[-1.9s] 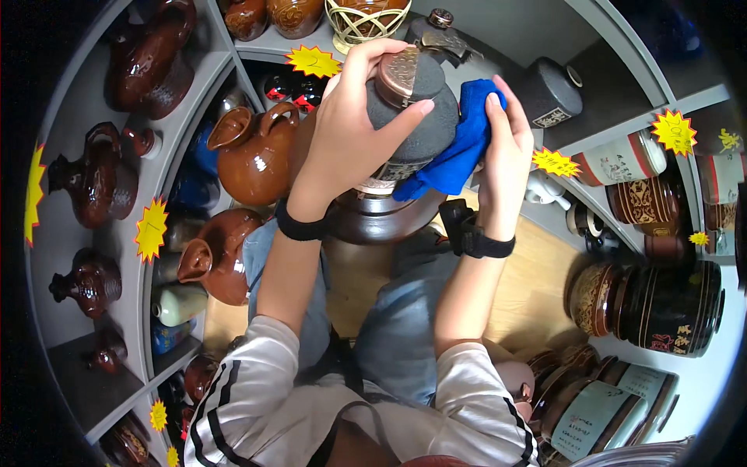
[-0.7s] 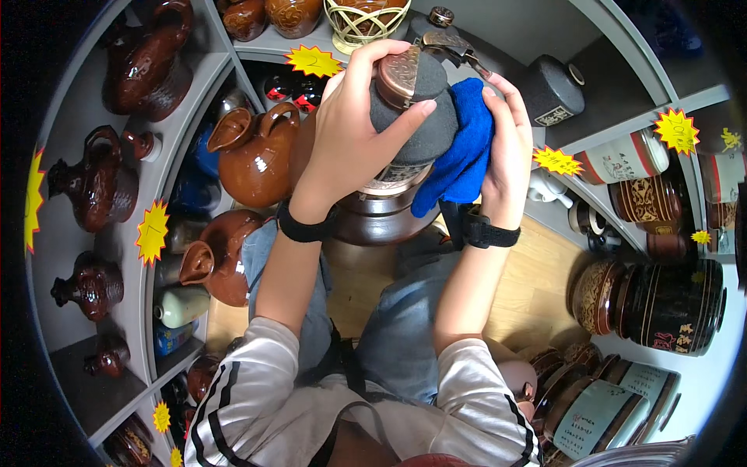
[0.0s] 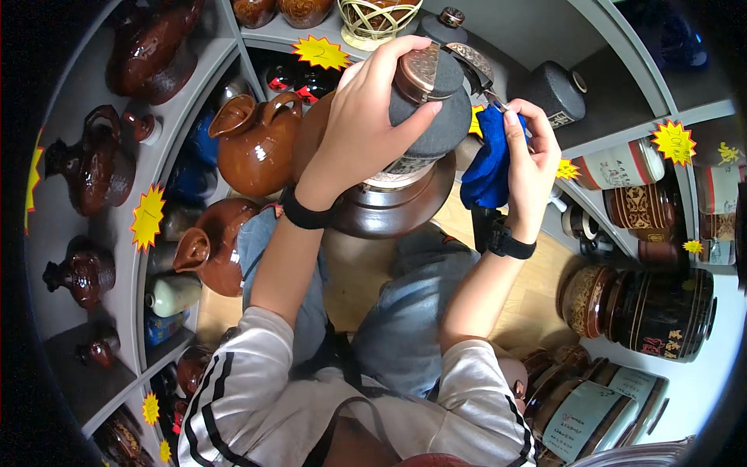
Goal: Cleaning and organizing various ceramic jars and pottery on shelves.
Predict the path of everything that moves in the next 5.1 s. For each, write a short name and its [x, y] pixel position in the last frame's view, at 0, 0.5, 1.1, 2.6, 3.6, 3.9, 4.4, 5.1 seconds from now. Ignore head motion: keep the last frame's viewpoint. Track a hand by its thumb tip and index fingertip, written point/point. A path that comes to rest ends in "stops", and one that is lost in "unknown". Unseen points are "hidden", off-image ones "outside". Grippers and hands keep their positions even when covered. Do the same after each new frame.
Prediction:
dark gray ceramic jar with copper cap: [430, 113] [419, 119] stops
blue cleaning cloth: [487, 163] [435, 190] [427, 181] [440, 186] [446, 178] [448, 178] [444, 174] [445, 173]
left hand: [430, 104]/[423, 42] [429, 120]/[426, 41] [421, 114]/[422, 37] [420, 104]/[422, 45] [441, 120]/[423, 43] [438, 121]/[425, 43] [440, 118]/[423, 44] [436, 109]/[421, 45]
right hand: [508, 111]/[505, 109] [458, 134]/[469, 131] [443, 135]/[453, 130] [459, 130]/[465, 127] [461, 124]/[467, 104] [459, 125]/[462, 105] [458, 118]/[462, 103] [459, 110]/[464, 103]

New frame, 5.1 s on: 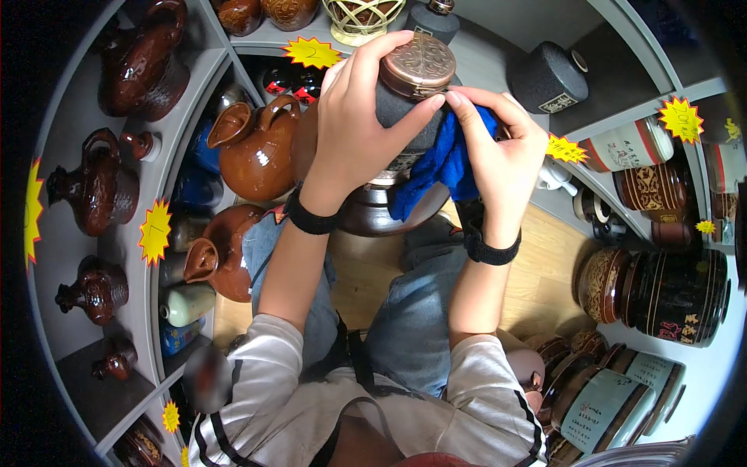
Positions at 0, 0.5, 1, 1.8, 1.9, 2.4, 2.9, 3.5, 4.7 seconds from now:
dark gray ceramic jar with copper cap: [409, 113] [396, 98] stops
blue cleaning cloth: [444, 166] [453, 166] [430, 157] [393, 165] [392, 165] [372, 155] [387, 179] [377, 181] [377, 140]
small bronze padlock: hidden [521, 139] [506, 134] [473, 123] [456, 128] [445, 126] [477, 130] [473, 117] [455, 108]
left hand: [428, 101]/[406, 35] [425, 110]/[384, 29] [419, 159]/[422, 114] [442, 160]/[430, 120] [432, 160]/[426, 118] [422, 134]/[419, 111] [440, 153]/[437, 112] [396, 171]/[380, 95] [398, 129]/[379, 96]
right hand: [453, 99]/[457, 91] [463, 109]/[478, 103] [494, 107]/[503, 87] [461, 139]/[494, 50] [456, 148]/[482, 49] [439, 140]/[450, 87] [455, 153]/[468, 100] [470, 137]/[444, 97] [438, 120]/[446, 113]

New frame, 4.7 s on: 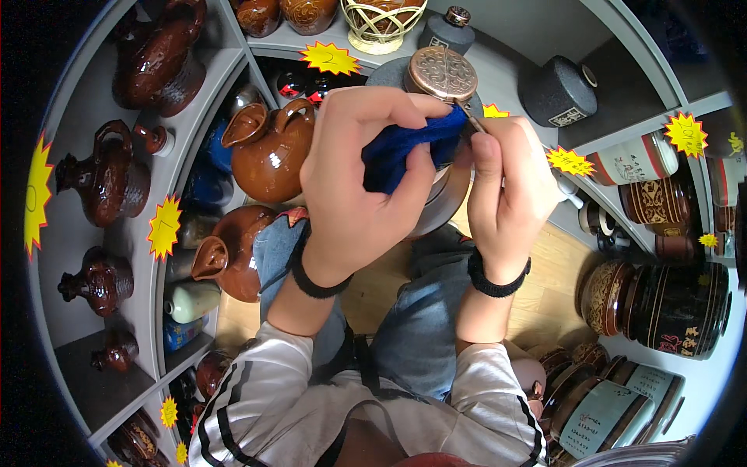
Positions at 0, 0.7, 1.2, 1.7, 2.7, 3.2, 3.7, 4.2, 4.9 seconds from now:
blue cleaning cloth: [403, 149] [417, 166] [474, 161] [420, 143] [445, 162] [408, 183] [407, 147] [405, 171] [397, 139]
small bronze padlock: [476, 123] [484, 132] [508, 119] [533, 137] [480, 137] [490, 139] [467, 140] [494, 138] [485, 107]
left hand: [422, 140]/[408, 107] [440, 150]/[430, 139] [436, 157]/[446, 162] [423, 136]/[385, 115] [456, 173]/[435, 175] [445, 171]/[392, 168] [440, 134]/[429, 88] [428, 122]/[408, 91] [425, 112]/[442, 80]
right hand: [460, 133]/[468, 127] [491, 122]/[476, 143] [532, 111]/[505, 135] [560, 120]/[521, 165] [500, 115]/[461, 131] [515, 110]/[468, 146] [483, 118]/[452, 160] [512, 129]/[481, 146] [506, 98]/[470, 115]

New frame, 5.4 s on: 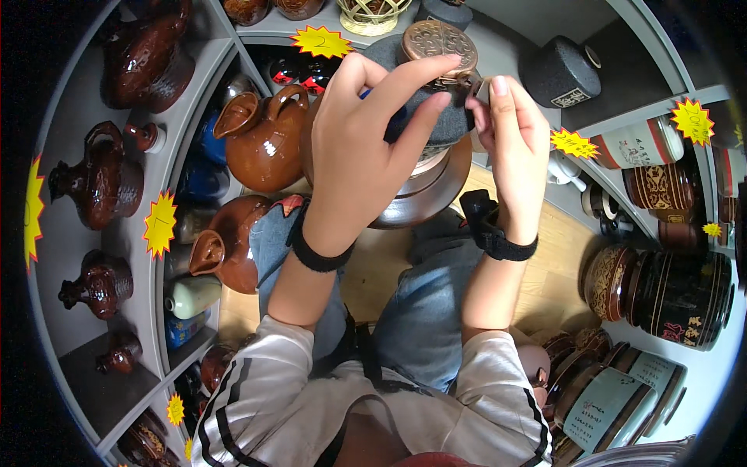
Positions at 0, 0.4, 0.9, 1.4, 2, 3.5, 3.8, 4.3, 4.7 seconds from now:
blue cleaning cloth: [366, 96] [392, 120] [408, 131] [389, 129] [402, 134] [412, 133] stops
small bronze padlock: [482, 90] [453, 103] [484, 109] [517, 119] [472, 94] stops
left hand: [429, 102]/[442, 64] [436, 106]/[429, 91] [454, 121]/[431, 113] [442, 114]/[428, 66] [447, 112]/[462, 64] [448, 109]/[449, 65] [449, 108]/[451, 63] [443, 102]/[450, 64] [439, 98]/[447, 63]
right hand: [499, 76]/[469, 95] [461, 105]/[465, 96] [464, 124]/[461, 104] [541, 110]/[524, 93] [491, 88]/[498, 89] [477, 94]/[476, 81] [478, 90]/[479, 75] [465, 108]/[475, 75] [462, 107]/[468, 85]

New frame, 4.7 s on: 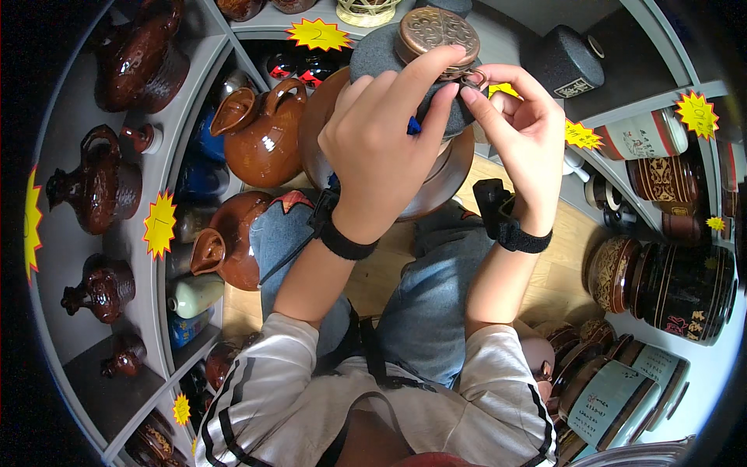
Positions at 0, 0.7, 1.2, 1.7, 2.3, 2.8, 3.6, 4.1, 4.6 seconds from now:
blue cleaning cloth: [414, 125] [415, 129] [418, 114] [407, 117] [400, 114] [405, 115] [358, 158] [413, 194] [518, 81]
left hand: [439, 89]/[447, 52] [447, 107]/[465, 61] [445, 87]/[466, 56] [446, 96]/[471, 63] [440, 90]/[459, 56] [443, 90]/[461, 60] [411, 92]/[403, 48] [463, 205]/[486, 137] [425, 92]/[380, 24]
right hand: [463, 98]/[470, 75] [469, 95]/[481, 58] [467, 84]/[474, 67] [462, 84]/[461, 76] [454, 78]/[452, 72] [455, 79]/[453, 69] [496, 86]/[490, 74] [417, 211]/[416, 175] [528, 60]/[551, 53]

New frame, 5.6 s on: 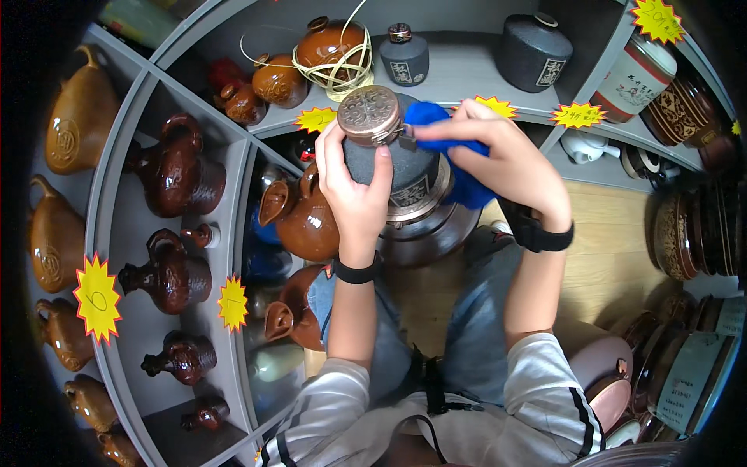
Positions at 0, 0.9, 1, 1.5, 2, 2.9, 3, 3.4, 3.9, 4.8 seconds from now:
dark gray ceramic jar with copper cap: [390, 163] [385, 156] [385, 155] [385, 156] [384, 153] [399, 153] [399, 154] [409, 153] [417, 146] [416, 151]
blue cleaning cloth: [460, 158] [448, 185] [451, 176] [434, 108] [455, 171] [447, 187] [453, 188] [446, 210] [430, 220] [430, 219]
left hand: [382, 148]/[349, 120] [337, 160]/[335, 122] [334, 162]/[336, 124] [328, 163]/[334, 125] [327, 160]/[337, 130] [345, 154]/[343, 122] [339, 155]/[346, 123] [343, 150]/[339, 122] [356, 146]/[344, 119] [352, 145]/[341, 118]
right hand: [454, 152]/[422, 131] [451, 157]/[440, 141] [457, 150]/[445, 129] [432, 102]/[436, 63] [454, 151]/[447, 134] [447, 191]/[462, 171] [451, 189]/[464, 170] [453, 184]/[463, 170] [419, 204]/[421, 201] [434, 184]/[439, 176]

